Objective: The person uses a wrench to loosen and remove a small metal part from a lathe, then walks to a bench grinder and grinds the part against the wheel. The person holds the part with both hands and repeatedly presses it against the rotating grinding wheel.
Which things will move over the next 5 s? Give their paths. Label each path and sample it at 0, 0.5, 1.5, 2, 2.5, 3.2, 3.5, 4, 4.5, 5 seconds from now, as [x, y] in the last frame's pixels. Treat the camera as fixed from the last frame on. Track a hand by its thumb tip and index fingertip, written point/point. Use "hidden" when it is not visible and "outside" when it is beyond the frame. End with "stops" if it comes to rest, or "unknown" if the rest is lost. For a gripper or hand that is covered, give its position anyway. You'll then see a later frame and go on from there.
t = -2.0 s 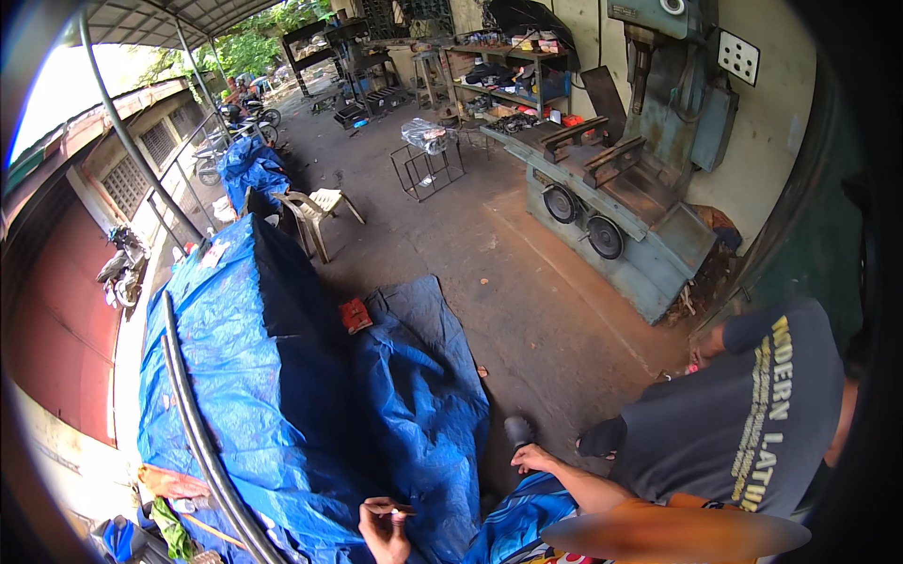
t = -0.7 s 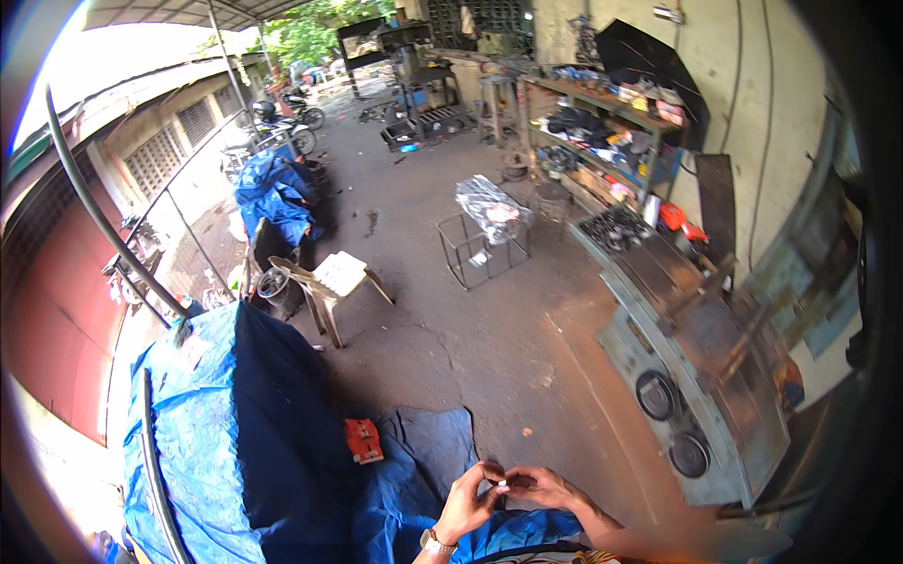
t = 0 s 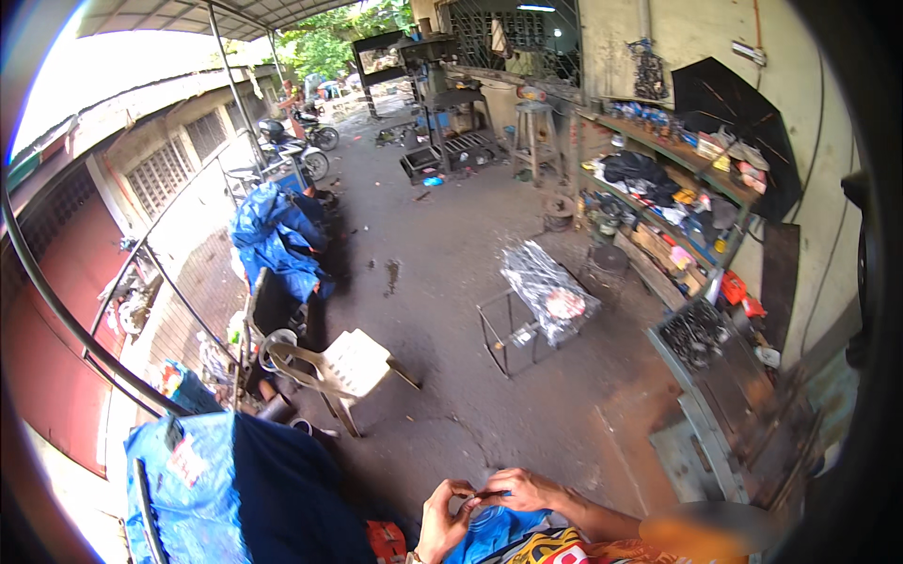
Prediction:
small metal tool bit: [487, 495] [383, 336] [401, 154] [417, 132] [453, 116] [495, 106] [503, 102] [517, 100] [532, 93] [535, 101]
left hand: [479, 499]/[470, 493] [376, 332]/[372, 330] [395, 154]/[393, 153] [415, 129]/[415, 128] [449, 115]/[450, 112] [504, 104]/[507, 105] [525, 109]/[525, 111] [528, 108]/[530, 110] [525, 99]/[528, 100] [534, 100]/[536, 101]
right hand: [485, 505]/[481, 496] [391, 342]/[398, 341] [402, 155]/[406, 157] [418, 134]/[422, 138] [450, 119]/[452, 119] [492, 106]/[494, 107] [501, 101]/[503, 102] [515, 99]/[518, 100] [530, 93]/[532, 93] [533, 101]/[536, 101]

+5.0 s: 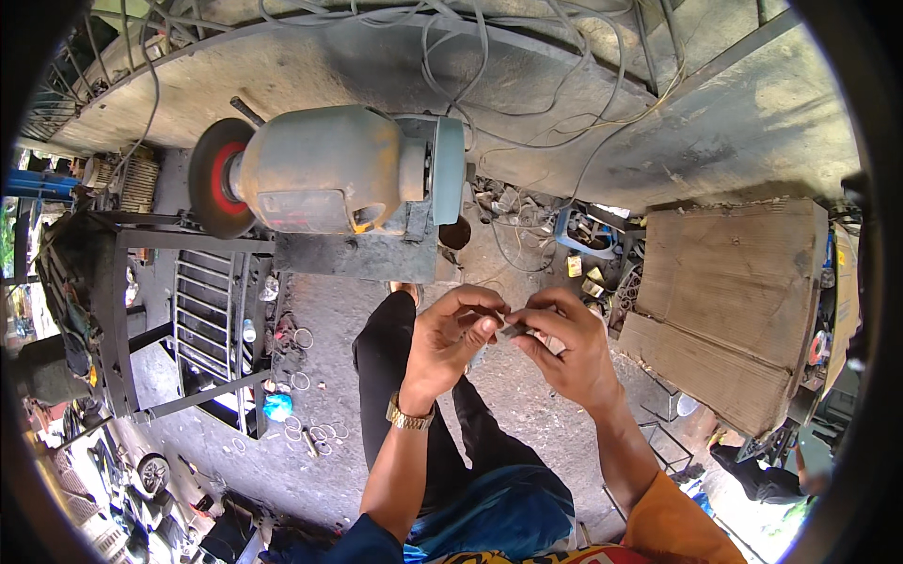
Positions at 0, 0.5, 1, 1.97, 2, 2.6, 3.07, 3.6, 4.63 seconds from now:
small metal tool bit: [514, 329] [482, 269] [479, 251] [470, 244] stops
left hand: [496, 322]/[499, 303] [478, 275]/[477, 257] [472, 258]/[475, 246] [469, 253]/[472, 253] [469, 254]/[471, 253] [457, 258]/[462, 253] [458, 257]/[461, 249] [462, 252]/[466, 242] [459, 251]/[463, 241]
right hand: [513, 342]/[518, 319] [489, 286]/[493, 261] [488, 268]/[492, 245] [486, 258]/[487, 235] [486, 258]/[487, 235] [483, 261]/[483, 238] [485, 257]/[487, 237] [488, 256]/[487, 233] [491, 248]/[484, 228]

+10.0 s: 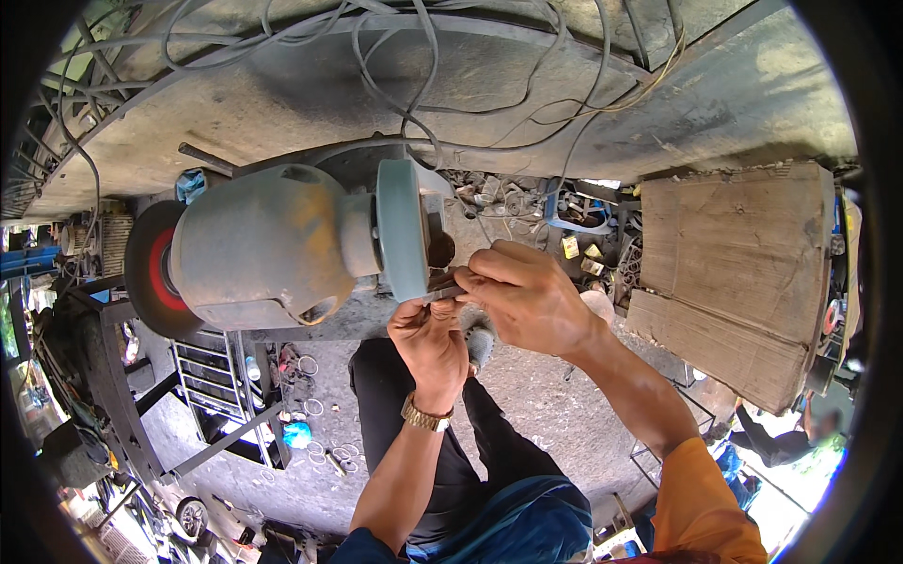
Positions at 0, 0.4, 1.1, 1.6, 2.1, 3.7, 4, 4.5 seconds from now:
small metal tool bit: [444, 293] [438, 294] [437, 296] [447, 293] [444, 293] [445, 294] [442, 293] [467, 312]
left hand: [441, 303]/[444, 289] [434, 304]/[437, 289] [432, 306]/[436, 293] [442, 304]/[446, 291] [436, 302]/[439, 291] [444, 305]/[447, 290] [439, 304]/[442, 290] [467, 324]/[470, 317]
right hand: [479, 301]/[465, 282] [472, 304]/[460, 286] [471, 307]/[460, 288] [482, 303]/[468, 284] [480, 301]/[468, 284] [482, 301]/[472, 287] [477, 302]/[465, 287] [488, 317]/[483, 297]

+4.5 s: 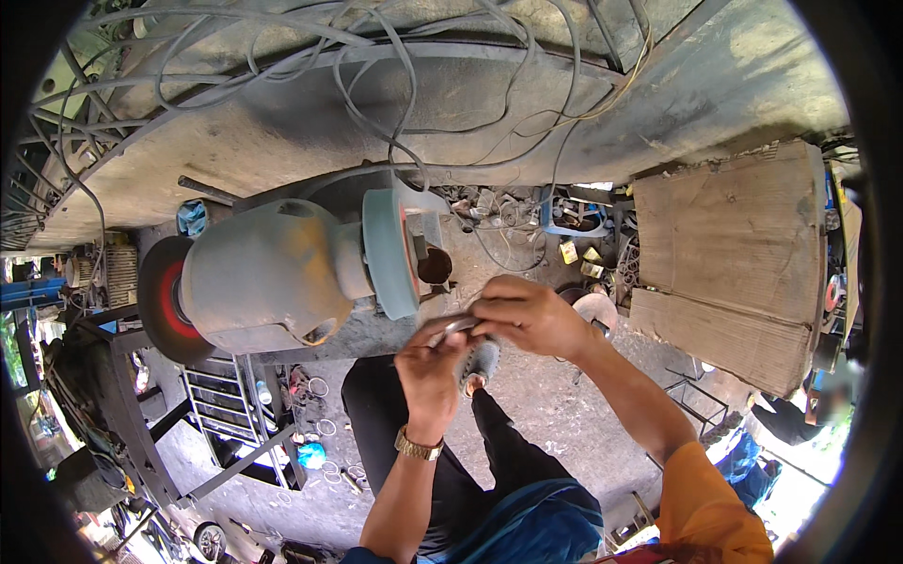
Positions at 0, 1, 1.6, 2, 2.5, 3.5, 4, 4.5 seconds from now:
small metal tool bit: [463, 324] [426, 267] [441, 271] [530, 299] [525, 328] [503, 332] [456, 330] [449, 321]
left hand: [463, 336]/[466, 329] [495, 372]/[486, 373] [486, 365]/[478, 363] [490, 350]/[484, 344] [513, 330]/[513, 322] [498, 347]/[489, 324] [453, 343]/[438, 324] [446, 331]/[439, 318]
right hand: [483, 328]/[477, 309] [430, 277]/[428, 276] [441, 277]/[443, 270] [541, 308]/[522, 307] [542, 332]/[517, 334] [506, 343]/[504, 323] [473, 337]/[469, 311] [467, 327]/[471, 307]

